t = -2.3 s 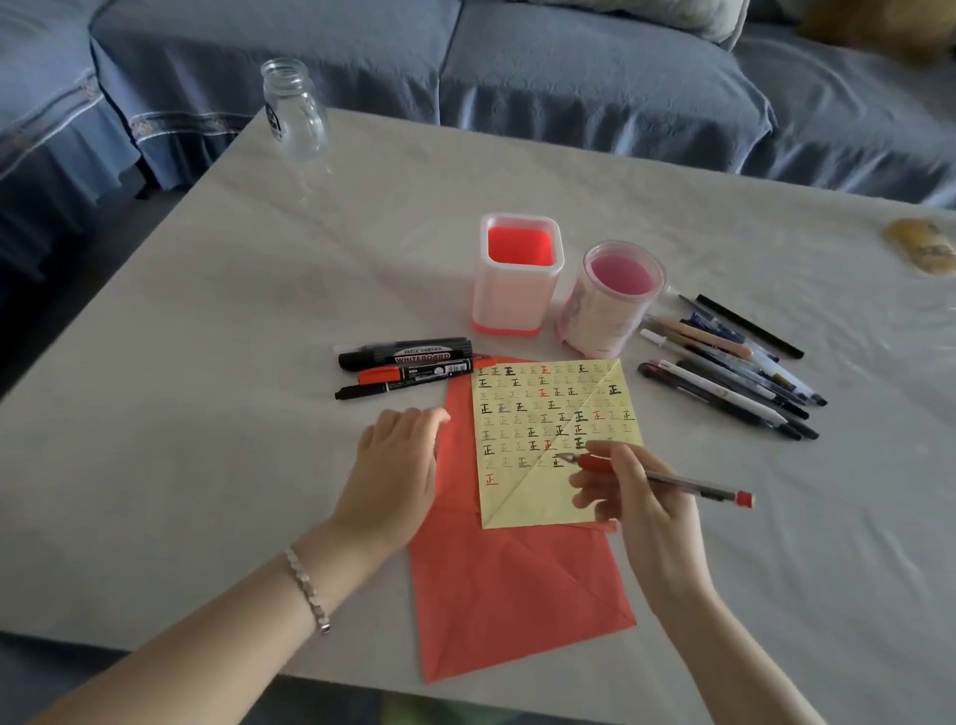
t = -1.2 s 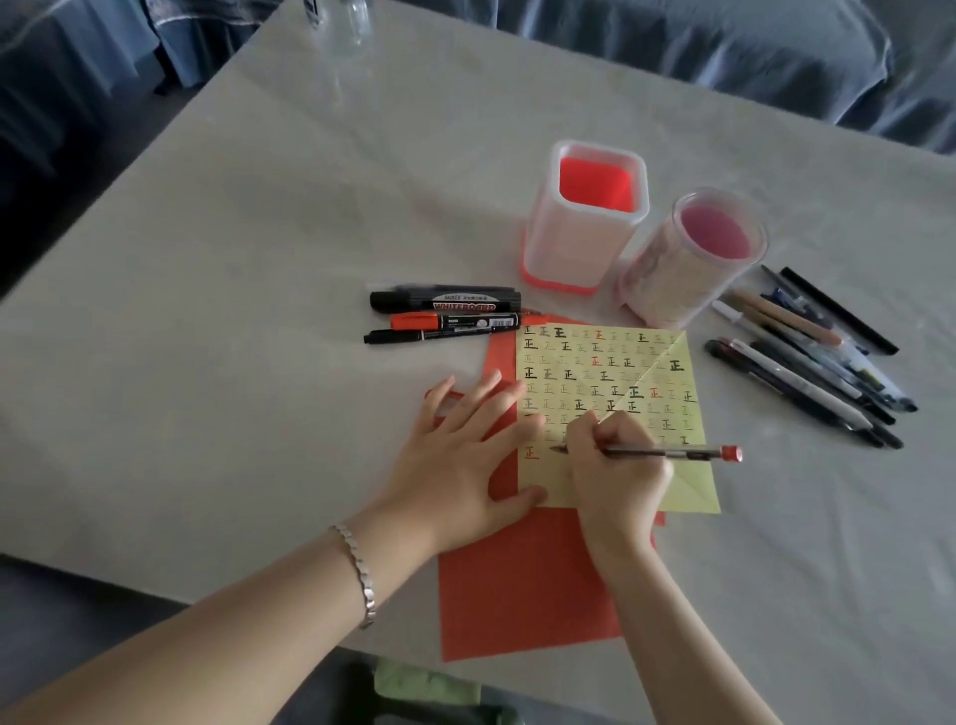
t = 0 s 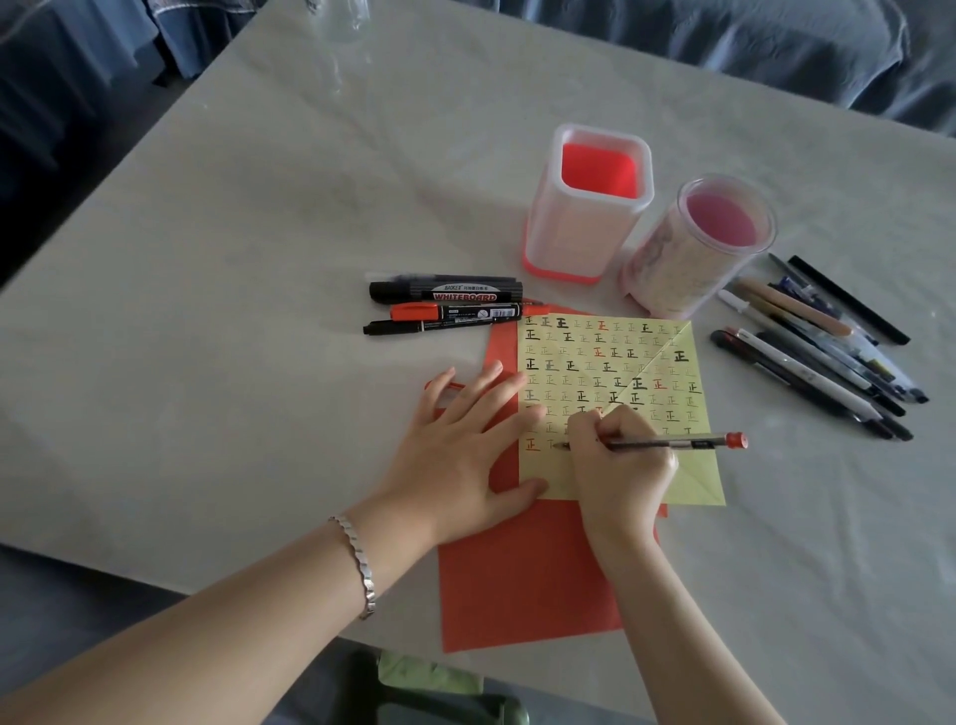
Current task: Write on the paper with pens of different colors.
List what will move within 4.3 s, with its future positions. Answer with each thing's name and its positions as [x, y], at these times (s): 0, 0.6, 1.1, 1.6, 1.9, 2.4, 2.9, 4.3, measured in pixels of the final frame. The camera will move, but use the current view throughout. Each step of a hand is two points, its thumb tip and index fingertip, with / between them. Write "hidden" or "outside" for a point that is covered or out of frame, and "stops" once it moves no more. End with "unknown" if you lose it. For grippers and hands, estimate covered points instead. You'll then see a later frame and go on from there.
red gel pen: [651, 442] [644, 442] [654, 442] [724, 499] [748, 516] [790, 505] [770, 503] [469, 343]
red pen cap: [451, 386] [451, 386] [451, 386] [451, 386] [460, 397] [606, 443] [689, 503] hidden
left hand: [544, 480]/[540, 410] [544, 477]/[539, 410] [544, 479]/[538, 410] [485, 428]/[511, 387] [439, 412]/[445, 396] [609, 441]/[613, 439] [687, 513]/[690, 488] [461, 381]/[473, 351]
right hand: [585, 418]/[590, 450] [577, 421]/[590, 455] [590, 424]/[606, 455] [628, 445]/[652, 483] [639, 470]/[668, 492] [850, 458]/[681, 436] [726, 441]/[774, 517] [750, 365]/[751, 356]

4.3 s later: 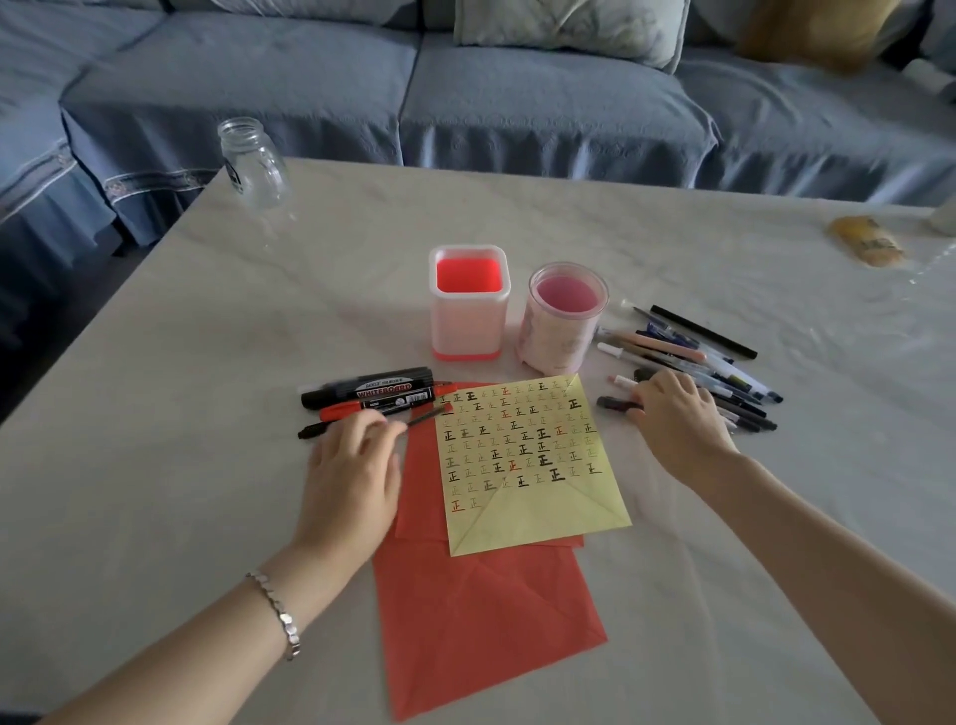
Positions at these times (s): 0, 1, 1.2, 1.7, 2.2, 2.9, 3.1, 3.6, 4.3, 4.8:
dark blue click pen: [657, 413] [588, 476] [594, 477] [596, 444] [584, 470] [567, 478] stops
left hand: [388, 462]/[394, 433] [475, 526]/[459, 460] [475, 525]/[459, 460] [481, 536]/[473, 467] stops
right hand: [629, 398]/[632, 391] [591, 394]/[597, 447] [593, 407]/[595, 441] [581, 407]/[536, 446] [496, 448]/[504, 467] [508, 463]/[518, 496] [506, 464]/[518, 496] [510, 465]/[523, 497] [511, 468]/[523, 499] [510, 473]/[522, 506]

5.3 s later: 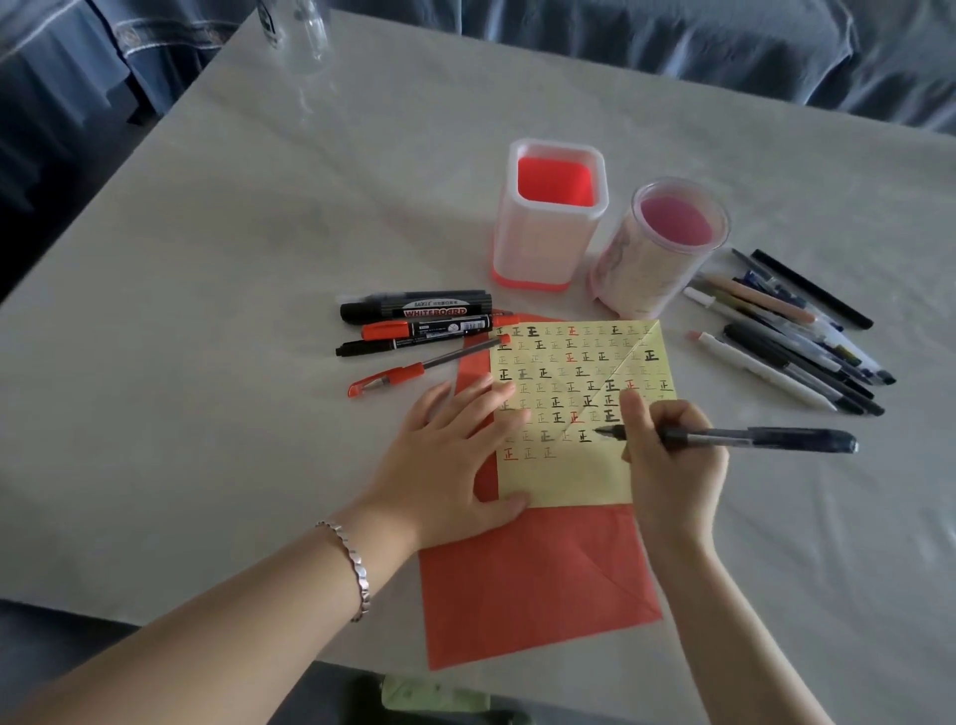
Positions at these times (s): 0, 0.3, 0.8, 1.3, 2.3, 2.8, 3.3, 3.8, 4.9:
dark blue click pen: [727, 437] [779, 430] [699, 471] [695, 488] [520, 383] [399, 320] [424, 315] stops
white click pen: [766, 372] [766, 372] [766, 372] [766, 372] [766, 372] [761, 377] [779, 402] [767, 420] [699, 441]
left hand: [533, 491]/[526, 410] [536, 493]/[530, 413] [537, 492]/[530, 413] [538, 492]/[529, 415] [499, 407]/[512, 387] [360, 339]/[363, 323] [512, 432]/[509, 380] [549, 495]/[527, 408] [559, 481]/[548, 419]
right hand: [627, 387]/[635, 426] [762, 368]/[698, 413] [707, 382]/[676, 393] [698, 371]/[648, 408] [744, 380]/[730, 348] [729, 370]/[733, 358] [780, 321]/[758, 387] [882, 335]/[851, 406] [620, 401]/[609, 403]

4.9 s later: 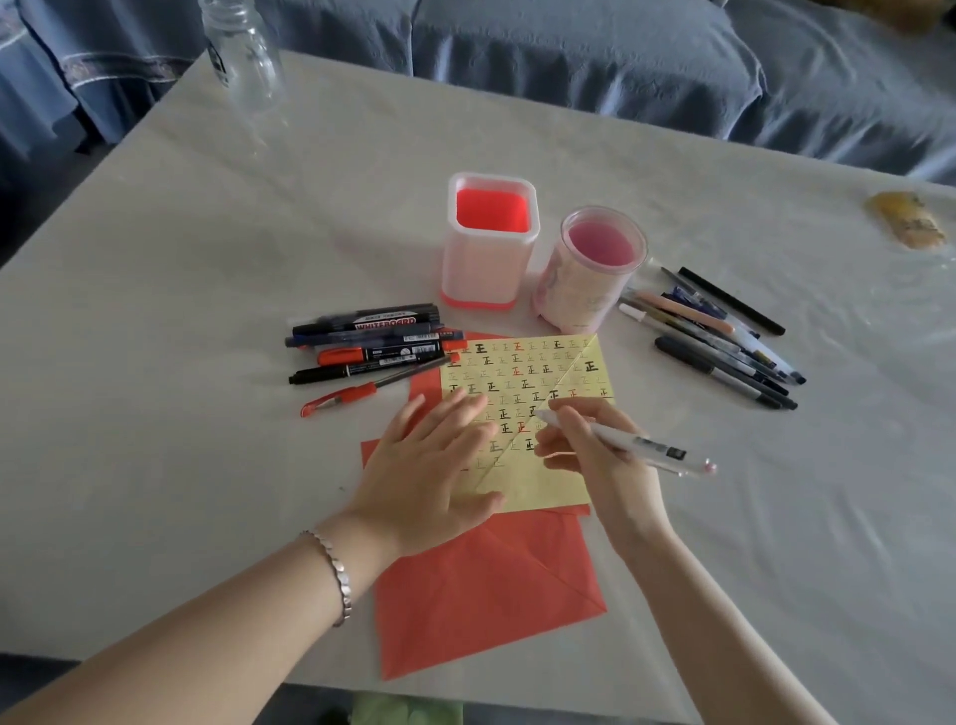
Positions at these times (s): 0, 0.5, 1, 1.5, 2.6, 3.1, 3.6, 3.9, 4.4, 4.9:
white click pen: [624, 441] [609, 447] [598, 448] [600, 445] [596, 443] [601, 442] [650, 440] [689, 415] [645, 443] [660, 460]
right hand: [554, 409]/[544, 411] [549, 415]/[560, 460] [538, 421]/[552, 466] [540, 423]/[555, 462] [536, 427]/[551, 467] [549, 427]/[562, 467] [601, 388]/[585, 394] [638, 401]/[644, 423] [644, 368]/[618, 428] [669, 361]/[674, 470]

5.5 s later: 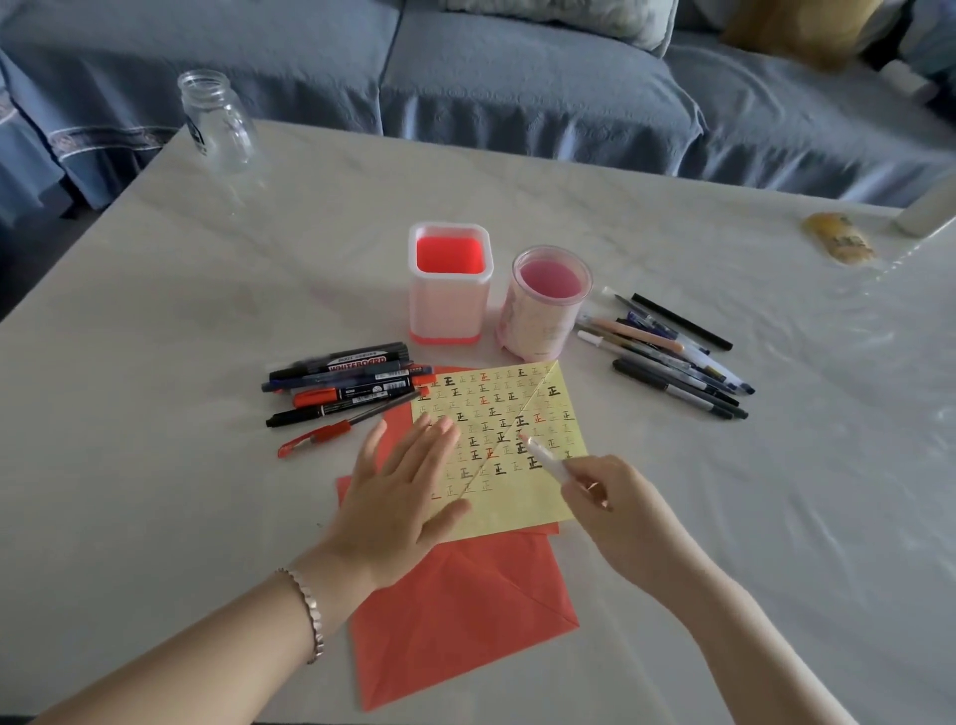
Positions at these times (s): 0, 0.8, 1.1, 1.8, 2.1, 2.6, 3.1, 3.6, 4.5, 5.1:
white click pen: [580, 481] [403, 406] [359, 391] [367, 391] stops
black and silver pen: [672, 390] [677, 386] [669, 403] [522, 461] [532, 410] [567, 459] [554, 503] [543, 487] [569, 465] [544, 475]
black pen cap: [638, 374] [641, 371] [633, 384] [487, 461] [485, 436] [500, 481] [423, 467] [376, 459] [356, 461] [356, 461]
yellow paper with written characters: [500, 448] [500, 448] [500, 448] [500, 448] [500, 448] [500, 448] [500, 448] [501, 446] [478, 448] [478, 448]
left hand: [470, 493]/[453, 426] [395, 407]/[391, 412] [328, 397]/[323, 399] [486, 470]/[488, 435] [497, 443]/[503, 432] [535, 475]/[543, 486] [468, 471]/[449, 496] [350, 490]/[370, 444] [471, 514]/[469, 458] [471, 514]/[468, 458]
right hand: [564, 473]/[546, 482] [672, 391]/[662, 369] [654, 397]/[656, 380] [512, 467]/[481, 446] [522, 423]/[560, 438] [514, 433]/[558, 465] [529, 481]/[518, 504] [495, 516]/[514, 460] [495, 430]/[505, 450] [493, 458]/[508, 485]

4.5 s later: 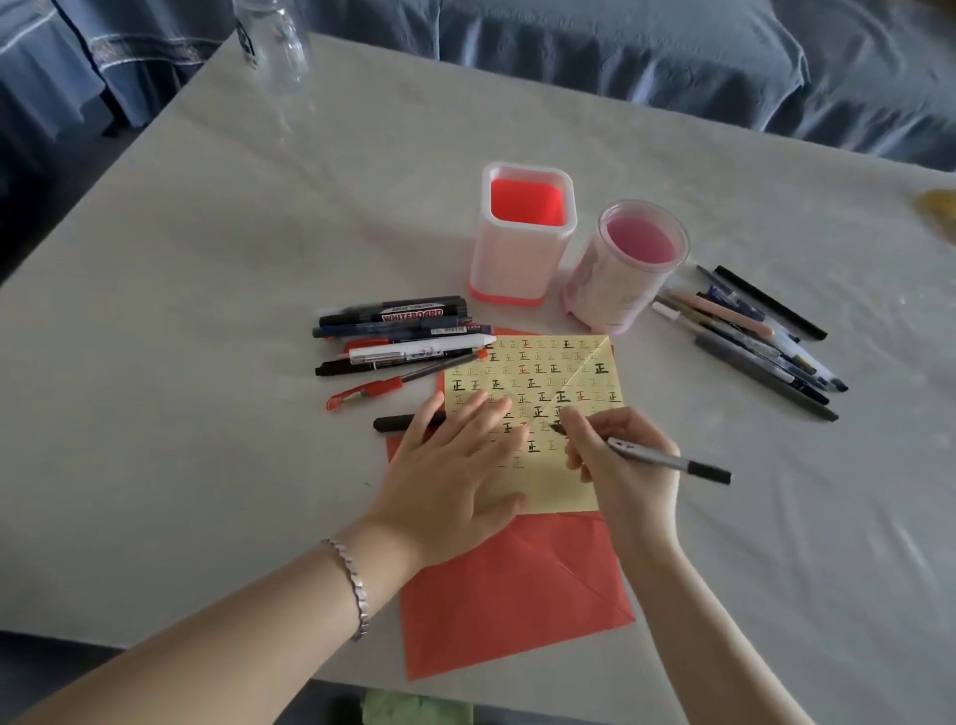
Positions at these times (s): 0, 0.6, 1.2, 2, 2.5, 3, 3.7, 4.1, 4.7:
black and silver pen: [642, 453] [608, 458] [613, 456] [613, 456] [612, 457] [637, 461] [687, 513] [715, 481] [732, 490]
black pen cap: [406, 423] [406, 423] [406, 423] [406, 423] [406, 423] [406, 423] [416, 418] [528, 423] [592, 468]
left hand: [525, 491]/[524, 431] [526, 491]/[523, 431] [526, 491]/[521, 430] [526, 491]/[521, 431] [526, 491]/[522, 430] [525, 492]/[523, 429] [403, 437]/[405, 422] [525, 428]/[540, 404] [601, 470]/[608, 467]
right hand: [562, 405]/[571, 428] [553, 435]/[569, 466] [557, 436]/[575, 465] [558, 438]/[578, 467] [555, 441]/[578, 468] [577, 432]/[590, 458] [685, 472]/[625, 476] [699, 453]/[682, 475] [756, 420]/[694, 486]

